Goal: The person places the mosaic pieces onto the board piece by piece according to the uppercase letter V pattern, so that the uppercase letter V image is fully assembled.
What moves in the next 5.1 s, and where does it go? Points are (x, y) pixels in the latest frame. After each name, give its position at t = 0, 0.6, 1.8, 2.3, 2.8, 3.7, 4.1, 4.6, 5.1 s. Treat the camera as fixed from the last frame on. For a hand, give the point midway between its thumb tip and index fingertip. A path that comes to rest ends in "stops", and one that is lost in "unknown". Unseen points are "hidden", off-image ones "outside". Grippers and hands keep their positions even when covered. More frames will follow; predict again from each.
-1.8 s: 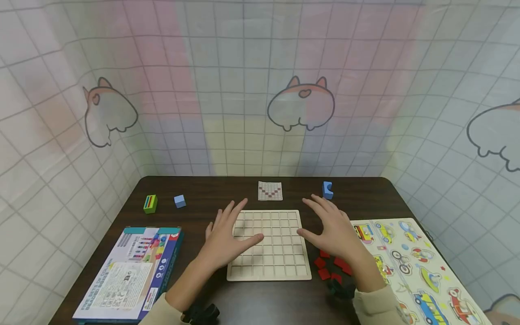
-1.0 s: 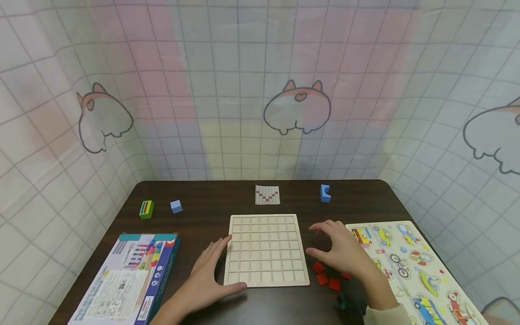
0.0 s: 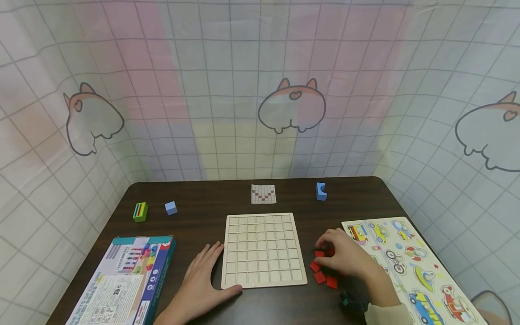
red square mosaic tile: (319, 255) (319, 255) (286, 256) (276, 257) (266, 264) stops
right hand: (311, 251) (316, 252) (285, 255) (276, 255) (267, 261) (264, 262) (265, 261) (276, 255) (291, 254)

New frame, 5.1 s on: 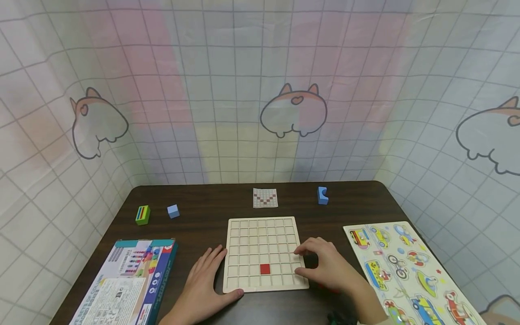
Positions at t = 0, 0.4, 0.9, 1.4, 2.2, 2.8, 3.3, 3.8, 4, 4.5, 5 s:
red square mosaic tile: hidden (318, 268) (318, 268) (319, 267) (314, 263) (304, 258) (285, 258) (268, 258) (263, 258) (255, 259) (254, 259)
right hand: (292, 258) (301, 260) (309, 263) (314, 264) (309, 258) (299, 255) (282, 255) (265, 254) (261, 254) (253, 255) (253, 256)

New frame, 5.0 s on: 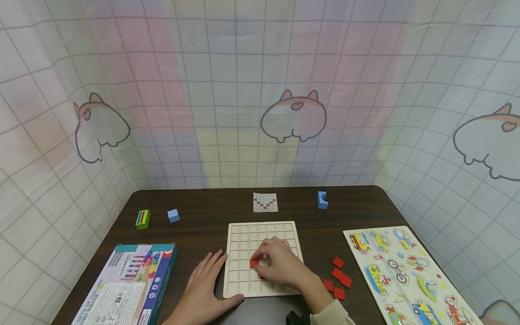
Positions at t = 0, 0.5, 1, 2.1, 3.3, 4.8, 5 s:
red square mosaic tile: (328, 285) (328, 285) (328, 285) (328, 285) (327, 286) (286, 264) (277, 263)
right hand: (254, 260) (255, 260) (269, 262) (304, 278) (320, 280) (282, 261) (274, 261)

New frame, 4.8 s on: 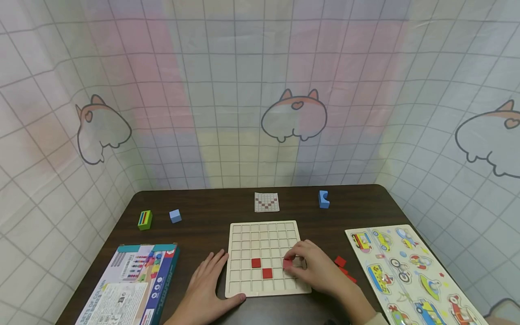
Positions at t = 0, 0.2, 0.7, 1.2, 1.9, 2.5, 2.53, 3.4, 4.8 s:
red square mosaic tile: (288, 264) (279, 263) (265, 262) (253, 257) (245, 254) stops
right hand: (283, 261) (276, 260) (262, 259) (251, 253) (243, 250) (245, 250) (246, 250) (278, 265) (323, 286)

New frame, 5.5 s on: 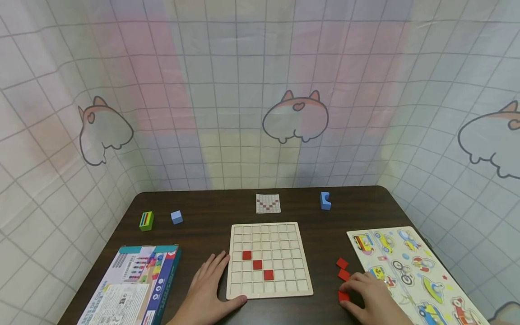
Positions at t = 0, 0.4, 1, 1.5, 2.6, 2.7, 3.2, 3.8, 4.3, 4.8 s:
red square mosaic tile: (344, 296) (339, 293) (320, 282) (300, 272) (270, 254) (266, 253) (253, 249) (241, 245) (238, 245) (237, 246)
right hand: (334, 295) (329, 290) (312, 277) (294, 269) (266, 252) (263, 251) (249, 246) (239, 242) stops

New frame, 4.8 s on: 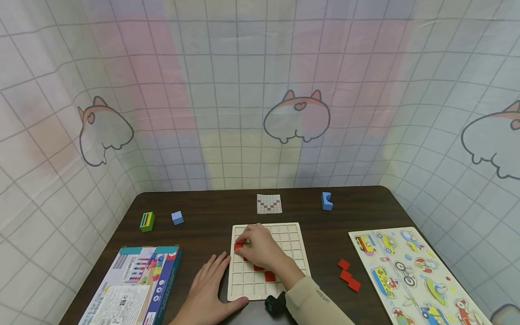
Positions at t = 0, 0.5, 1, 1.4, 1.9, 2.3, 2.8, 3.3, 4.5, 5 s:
red square mosaic tile: (354, 285) (354, 285) (354, 285) (354, 285) (354, 285) (354, 285) (354, 285) (354, 285) (355, 284) (344, 277)
right hand: (236, 243) (244, 243) (259, 251) (274, 259) (290, 260) (300, 263) (312, 265) (328, 266) (345, 281) (336, 275)

